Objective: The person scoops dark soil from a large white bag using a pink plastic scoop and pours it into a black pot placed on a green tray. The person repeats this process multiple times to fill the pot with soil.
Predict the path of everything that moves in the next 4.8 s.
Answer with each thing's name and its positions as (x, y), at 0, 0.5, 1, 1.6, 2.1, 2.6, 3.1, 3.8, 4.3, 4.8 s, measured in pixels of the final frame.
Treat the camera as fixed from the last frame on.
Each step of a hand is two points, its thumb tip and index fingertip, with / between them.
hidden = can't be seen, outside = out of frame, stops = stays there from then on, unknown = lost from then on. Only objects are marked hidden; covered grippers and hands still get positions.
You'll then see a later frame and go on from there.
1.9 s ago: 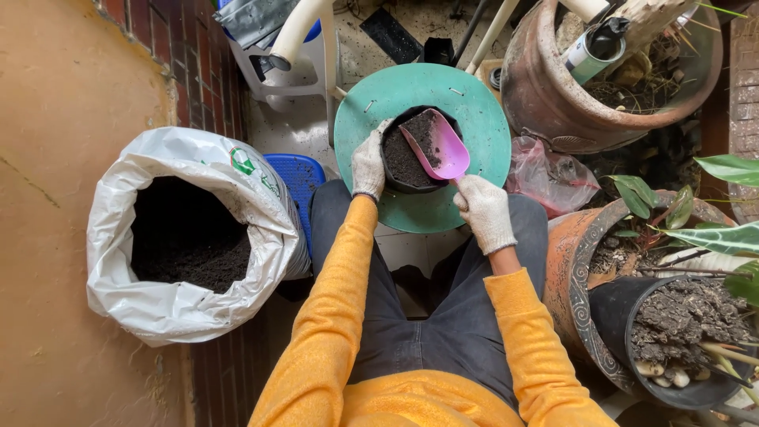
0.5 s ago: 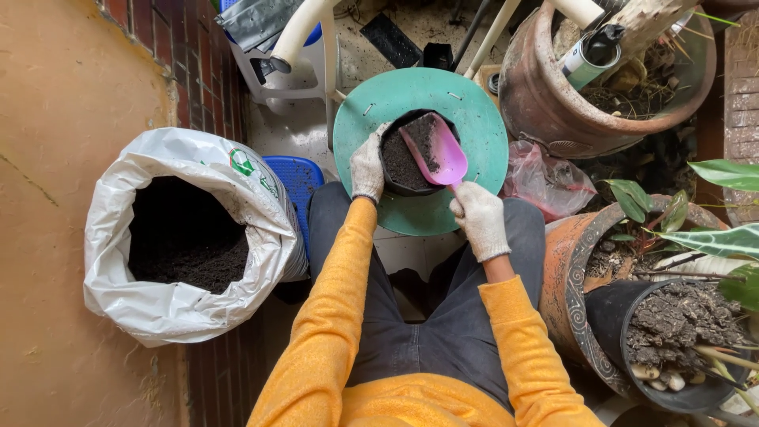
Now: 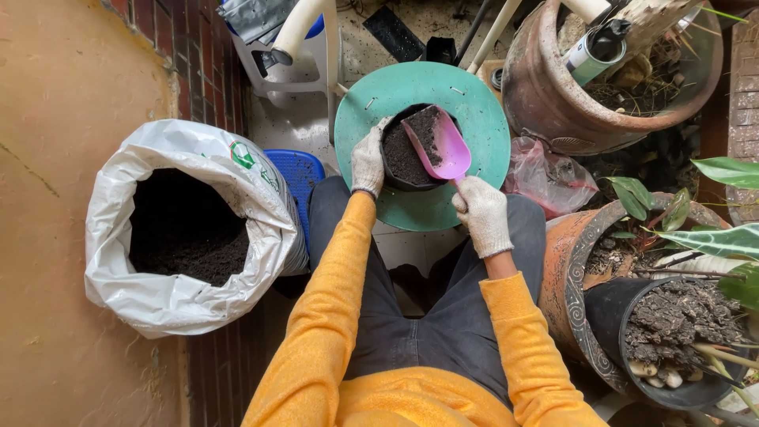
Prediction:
pink plastic scoop: (441, 146) (435, 146) (409, 160) (319, 194) (235, 228) (182, 271) (174, 278) (185, 249) (174, 235) (163, 268)
left hand: (382, 126)/(384, 118) (374, 138)/(377, 128) (361, 169)/(351, 158) (260, 212)/(252, 214) (187, 246)/(179, 245) (190, 318)/(171, 310) (191, 319)/(182, 324) (198, 325)/(183, 327) (195, 323)/(185, 323) (199, 321)/(188, 322)
right hand: (460, 204)/(463, 192) (464, 199)/(457, 191) (444, 186)/(442, 189) (358, 204)/(381, 231) (272, 233)/(283, 237) (201, 253)/(226, 256) (170, 260)/(201, 254) (199, 230)/(225, 232) (188, 239)/(209, 235) (199, 274)/(215, 265)

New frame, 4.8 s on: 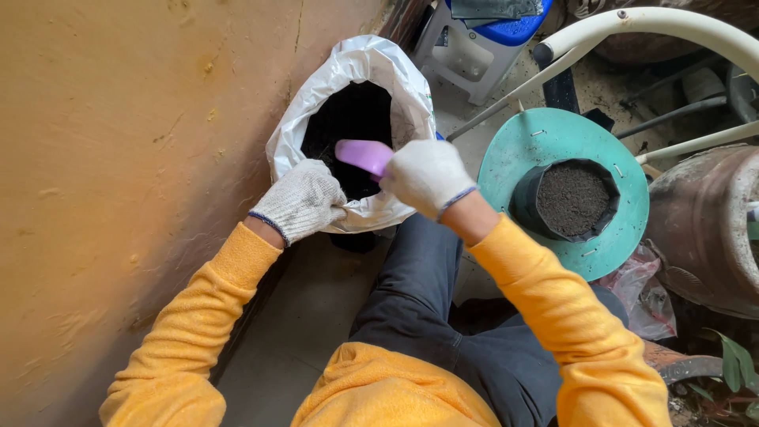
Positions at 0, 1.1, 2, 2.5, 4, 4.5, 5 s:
pink plastic scoop: (365, 157) (366, 145) (375, 153) (366, 151) (383, 153) (409, 158) (475, 177)
left hand: (347, 216)/(335, 211) (357, 197)/(333, 183) (296, 123)/(295, 91) (299, 122)/(293, 94) (309, 122)/(299, 87) (351, 118)/(352, 99) (415, 133)/(411, 127)
right hand: (389, 180)/(401, 182) (390, 163)/(389, 180) (407, 168)/(413, 192) (388, 167)/(389, 175) (413, 175)/(416, 195) (438, 185)/(442, 208) (498, 210)/(502, 235)

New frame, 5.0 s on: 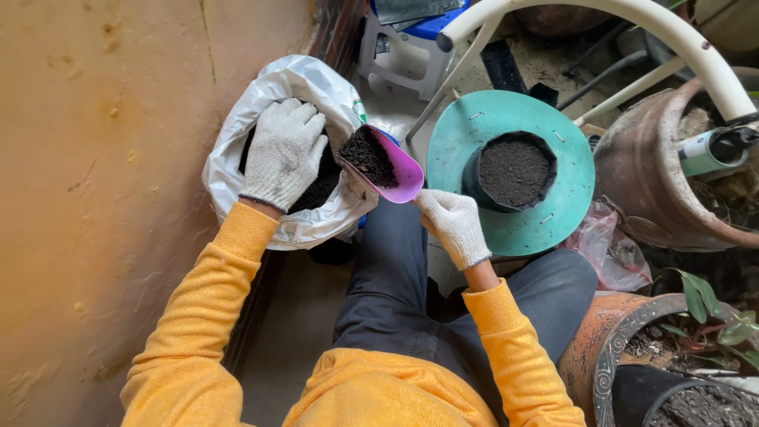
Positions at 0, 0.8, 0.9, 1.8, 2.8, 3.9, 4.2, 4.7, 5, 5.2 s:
pink plastic scoop: (387, 165) (514, 190) (523, 192) (552, 175) (570, 166) (574, 164) (576, 165) (578, 169) (583, 170) (586, 169)
left hand: (325, 135)/(319, 131) (467, 145)/(462, 140) (478, 148)/(476, 143) (511, 130)/(522, 126) (513, 119)/(509, 126) (502, 125)/(502, 132) (509, 122)/(509, 129) stops
right hand: (415, 191)/(422, 214) (536, 223)/(538, 249) (543, 229)/(542, 248) (562, 210)/(558, 218) (618, 201)/(605, 192) (625, 180)/(608, 183) (625, 183)/(612, 184) (626, 186)/(616, 188) (635, 186)/(623, 187) (634, 182)/(620, 187)

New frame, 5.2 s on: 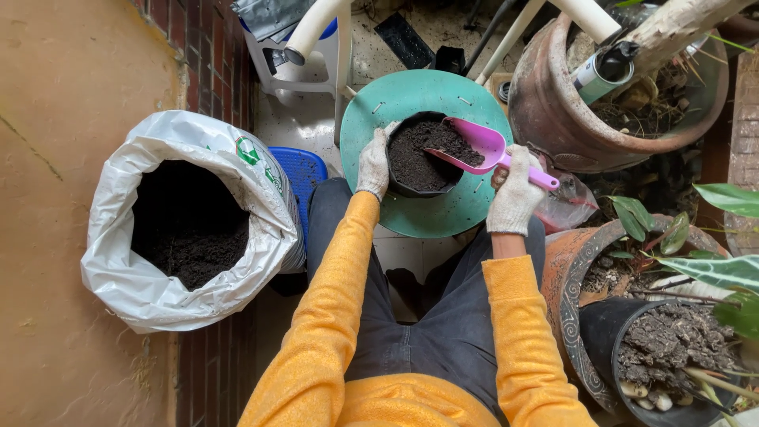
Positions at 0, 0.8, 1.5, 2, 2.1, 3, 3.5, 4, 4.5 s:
pink plastic scoop: (473, 146) (478, 151) (470, 147) (468, 149) (467, 147) (467, 151) (472, 149) (441, 147) (470, 149)
right hand: (521, 146)/(510, 154) (532, 153)/(519, 160) (521, 137)/(504, 147) (521, 143)/(503, 149) (526, 139)/(508, 145) (531, 145)/(510, 149) (525, 144)/(509, 149) (496, 143)/(481, 155) (523, 153)/(515, 157)

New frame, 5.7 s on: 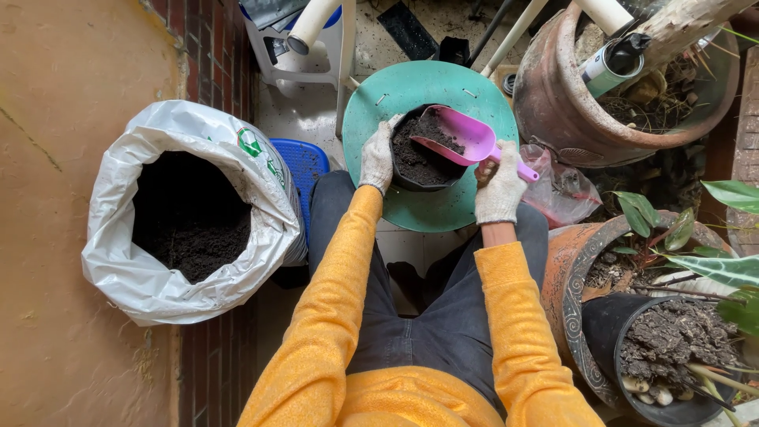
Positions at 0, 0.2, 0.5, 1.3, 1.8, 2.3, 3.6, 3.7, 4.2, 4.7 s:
pink plastic scoop: (460, 136) (452, 137) (446, 144) (441, 144) (441, 142) (444, 146) (448, 145) stops
right hand: (508, 140)/(497, 152) (505, 141)/(494, 150) (498, 144)/(486, 154) (491, 140)/(480, 145) (487, 143)/(483, 152) (517, 148)/(485, 150) (466, 179)/(470, 197) (467, 178)/(471, 195) (468, 169)/(473, 186) (473, 173)/(478, 190)

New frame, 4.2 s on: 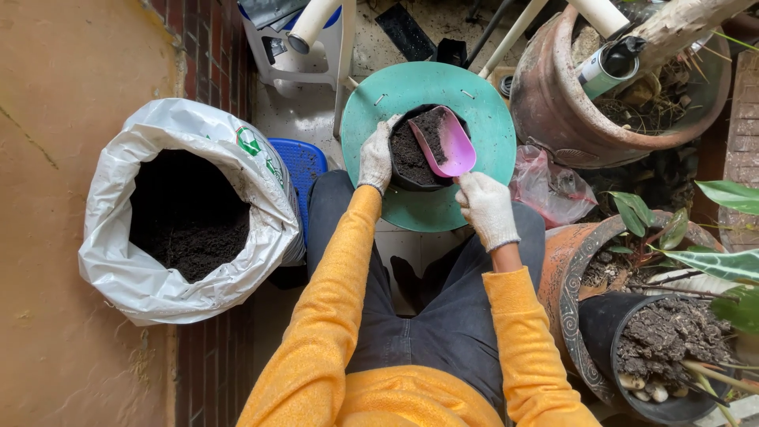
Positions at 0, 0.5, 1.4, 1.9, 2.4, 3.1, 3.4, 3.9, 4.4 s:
left hand: (387, 118)/(399, 117) (387, 118)/(399, 116) (428, 115)/(431, 102) (414, 108)/(423, 98) (392, 123)/(389, 110) (408, 115)/(405, 100) (418, 109)/(422, 91) (406, 106)/(411, 94) (388, 129)/(378, 115)

